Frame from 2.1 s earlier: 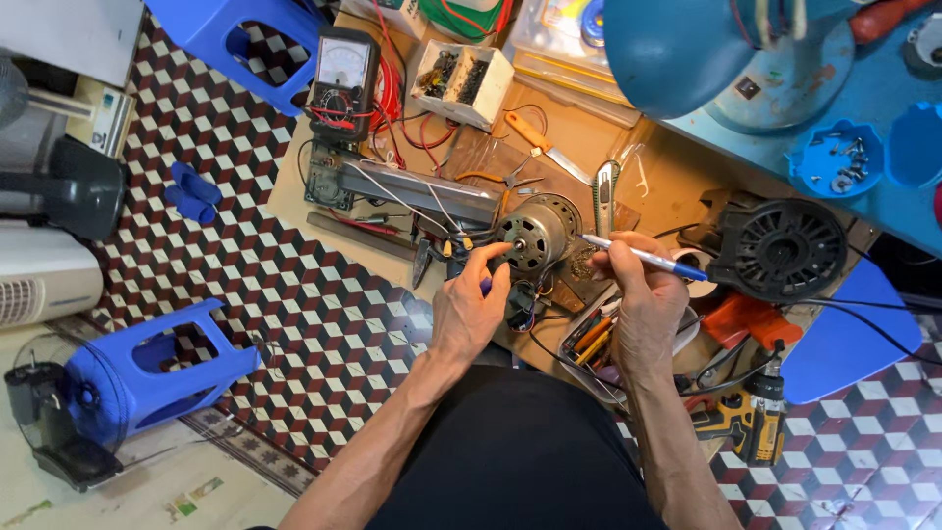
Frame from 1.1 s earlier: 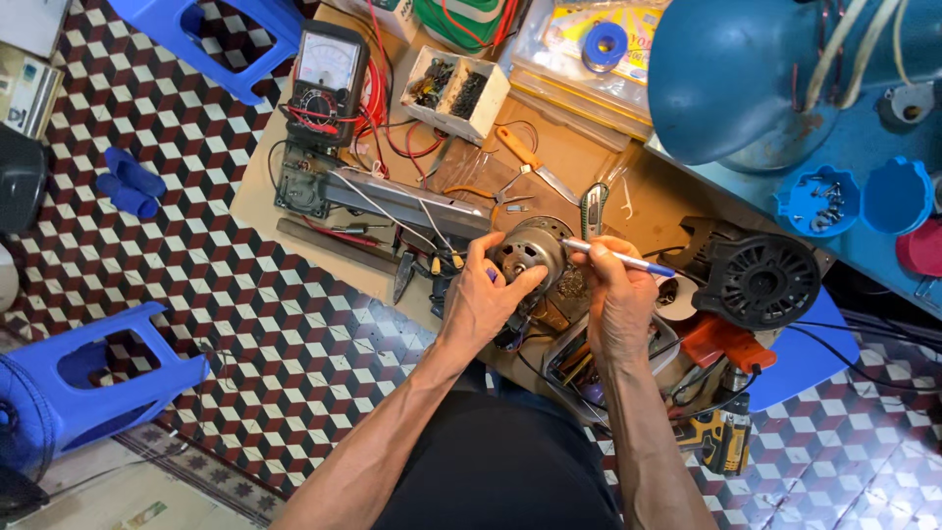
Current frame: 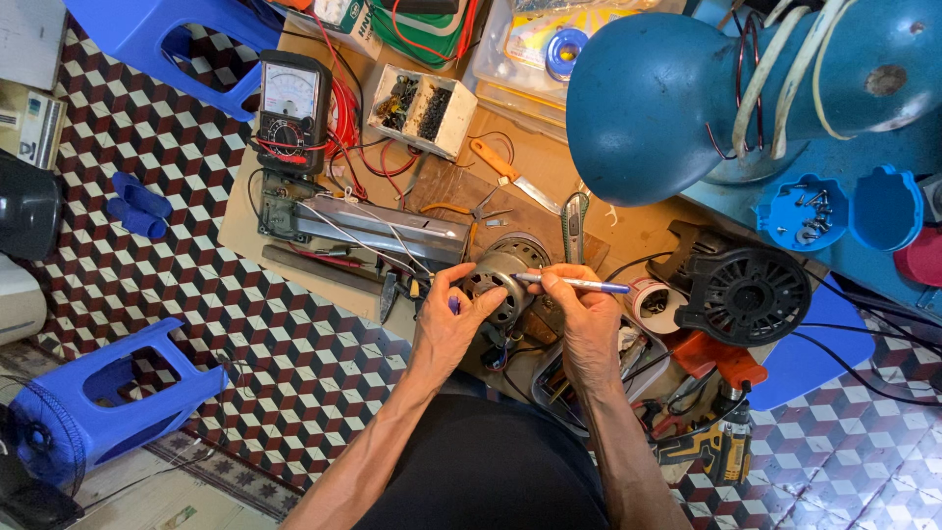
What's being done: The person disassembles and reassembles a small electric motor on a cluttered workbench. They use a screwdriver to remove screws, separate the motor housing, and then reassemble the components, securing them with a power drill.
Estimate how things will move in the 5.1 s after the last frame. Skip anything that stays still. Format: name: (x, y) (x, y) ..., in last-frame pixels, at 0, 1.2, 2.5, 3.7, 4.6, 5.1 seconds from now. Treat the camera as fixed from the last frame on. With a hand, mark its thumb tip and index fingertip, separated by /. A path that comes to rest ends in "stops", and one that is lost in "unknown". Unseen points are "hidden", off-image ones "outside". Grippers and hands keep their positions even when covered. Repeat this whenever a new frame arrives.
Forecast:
white and blue marker pen: (571, 283) (590, 262) (593, 246) (623, 246) (601, 251) (597, 248)
round metal electric motor: (505, 281) (511, 275) (509, 268) (508, 262) (514, 274) (509, 273)
left hand: (500, 297)/(470, 270) (514, 322)/(474, 261) (515, 311)/(474, 249) (501, 307)/(469, 242) (520, 318)/(483, 253) (506, 312)/(478, 258)
right hand: (549, 278)/(541, 276) (566, 258)/(561, 254) (571, 242)/(568, 239) (602, 239)/(600, 234) (583, 248)/(580, 241) (577, 246)/(574, 241)

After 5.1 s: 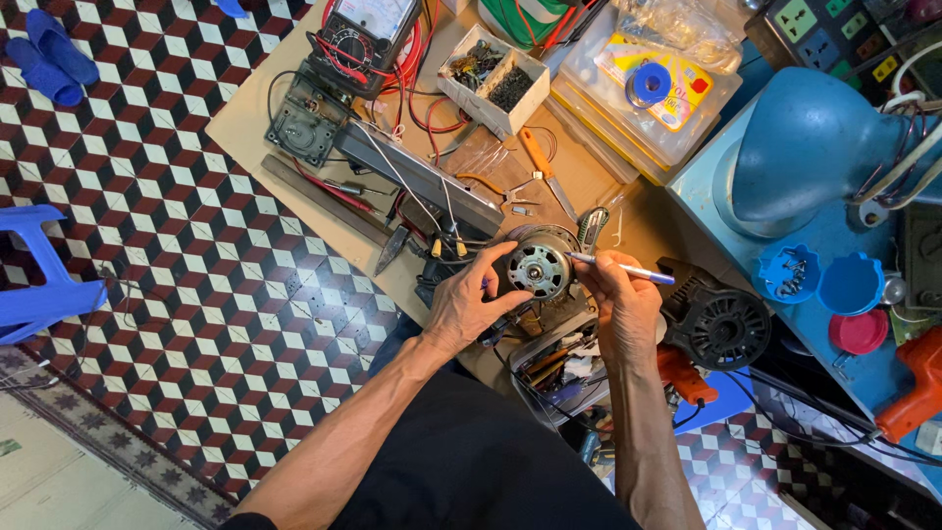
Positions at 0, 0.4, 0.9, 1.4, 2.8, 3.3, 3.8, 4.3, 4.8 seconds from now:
white and blue marker pen: (621, 266) (619, 270) (612, 279) (606, 279) (566, 328) (571, 323) (579, 318) (587, 316) (591, 320)
round metal electric motor: (539, 266) (539, 270) (539, 278) (534, 279) (502, 281) (511, 271) (526, 265) (532, 262) (535, 263)
small blue pen cap: hidden hidden hidden hidden (450, 303) (461, 289) (477, 282) hidden hidden
left hand: (526, 300)/(513, 245) (513, 291)/(514, 248) (507, 298)/(509, 255) (502, 299)/(505, 259) (486, 322)/(471, 256) (502, 310)/(481, 246) (517, 305)/(496, 240) (530, 302)/(507, 237) (534, 302)/(511, 236)
right hand: (607, 260)/(601, 255) (605, 263)/(600, 259) (594, 270)/(586, 267) (590, 270)/(583, 267) (555, 320)/(548, 313) (561, 315)/(556, 306) (570, 309)/(567, 303) (579, 302)/(578, 298) (584, 304)/(581, 301)

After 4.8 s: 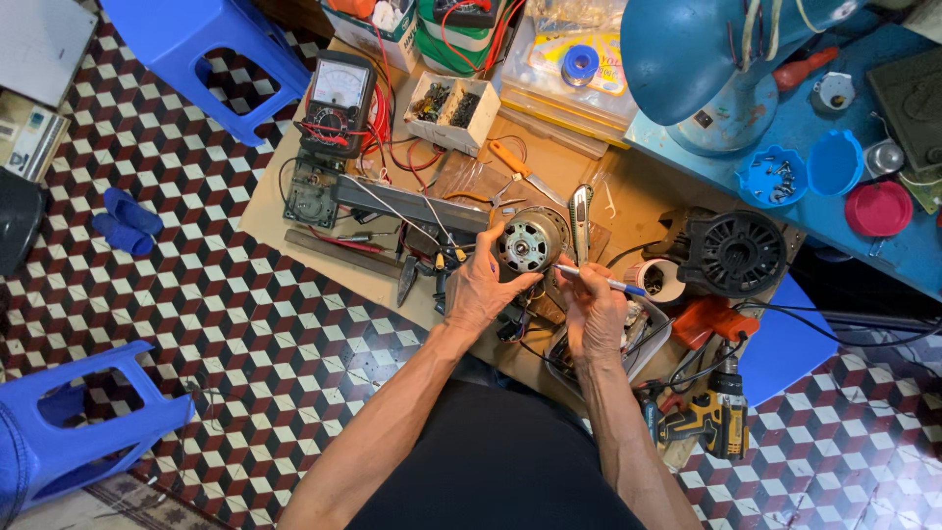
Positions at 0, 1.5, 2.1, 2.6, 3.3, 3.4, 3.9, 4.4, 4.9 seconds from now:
white and blue marker pen: (601, 280) (572, 338) (569, 342) (565, 343) (564, 343) (563, 343) (563, 342) (562, 344) (571, 344)
round metal electric motor: (528, 241) (527, 274) stops
left hand: (539, 278)/(500, 224) (526, 307)/(500, 253) (500, 294)/(500, 253) (501, 264)/(500, 255) (498, 257)/(496, 258) stops
right hand: (588, 266)/(586, 265) (569, 322)/(570, 320) (568, 325)/(569, 322) (567, 326)/(568, 323) (566, 323)/(568, 324) (566, 324)/(568, 323) (565, 323)/(567, 323) (566, 324)/(568, 326) (574, 322)/(575, 324)

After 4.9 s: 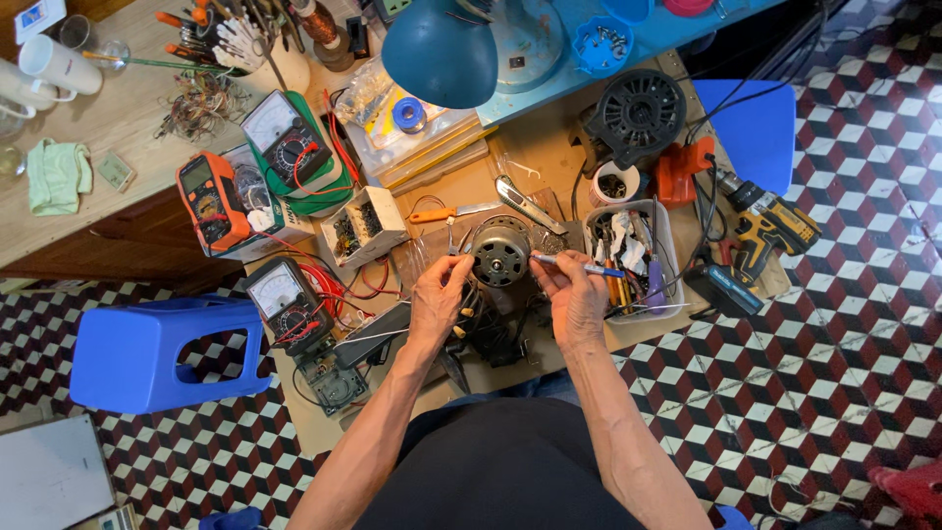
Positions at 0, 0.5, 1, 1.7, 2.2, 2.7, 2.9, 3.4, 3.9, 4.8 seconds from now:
white and blue marker pen: (577, 265) (540, 201) (538, 197) (539, 195) (540, 198) (574, 272) (570, 275) (564, 277) (565, 275) (541, 195)
round metal electric motor: (499, 255) (500, 251) (497, 246) (498, 247) (497, 250) (497, 257) (495, 259) (492, 261) (492, 264) (485, 241)
left hand: (468, 259)/(469, 261) (470, 257)/(472, 257) (468, 255)/(471, 255) (469, 256)/(472, 256) (469, 257)/(471, 258) (466, 259)/(468, 259) (466, 260)/(469, 263) (463, 265)/(470, 267) (462, 267)/(468, 270) (501, 270)/(449, 252)
right hand: (562, 249)/(565, 250) (522, 207)/(520, 210) (519, 203)/(516, 204) (520, 202)/(518, 204) (521, 203)/(520, 206) (559, 263)/(559, 261) (556, 266)/(556, 265) (553, 265)/(552, 265) (553, 261)/(551, 259) (522, 194)/(518, 196)

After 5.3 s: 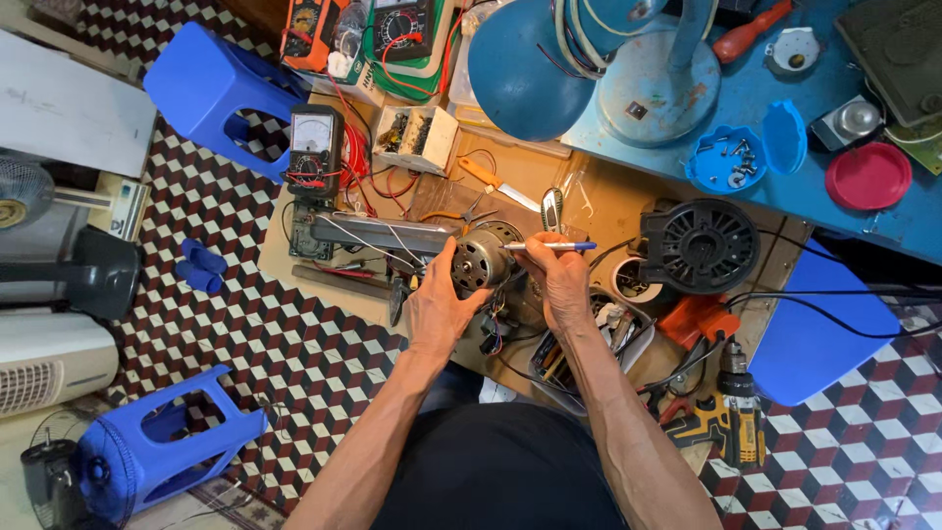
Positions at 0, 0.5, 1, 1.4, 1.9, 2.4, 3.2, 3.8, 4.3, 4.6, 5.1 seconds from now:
white and blue marker pen: (549, 246) (536, 243) (537, 240) (535, 240) (556, 252) (547, 265) (537, 242) (539, 243) (534, 239) (534, 239) (542, 248)
right hand: (529, 234)/(525, 231) (517, 230)/(513, 226) (517, 227)/(514, 226) (513, 226)/(511, 227) (537, 240)/(533, 238) (530, 254)/(521, 255) (518, 228)/(515, 223) (518, 229)/(514, 227) (511, 225)/(509, 223) (512, 225)/(511, 223) (518, 236)/(516, 235)

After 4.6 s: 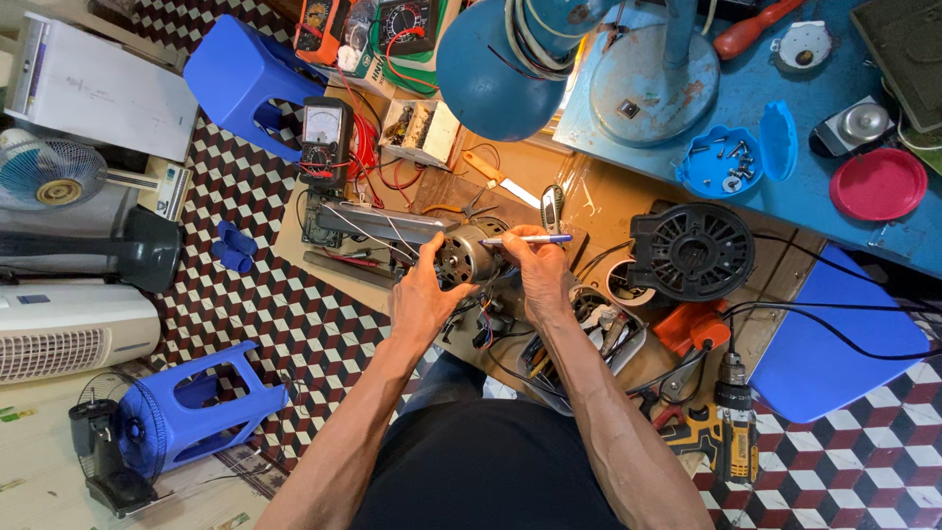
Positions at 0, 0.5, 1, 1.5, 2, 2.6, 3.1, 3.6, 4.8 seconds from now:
white and blue marker pen: (525, 240) (534, 249) (538, 250) (522, 236) (528, 242) (532, 253) (529, 250) (528, 268) (538, 265)
right hand: (502, 225)/(503, 222) (508, 236)/(508, 235) (513, 238)/(513, 234) (497, 225)/(500, 219) (503, 235)/(502, 231) (509, 244)/(508, 241) (507, 244)/(507, 240) (507, 262)/(506, 258) (514, 254)/(514, 251)

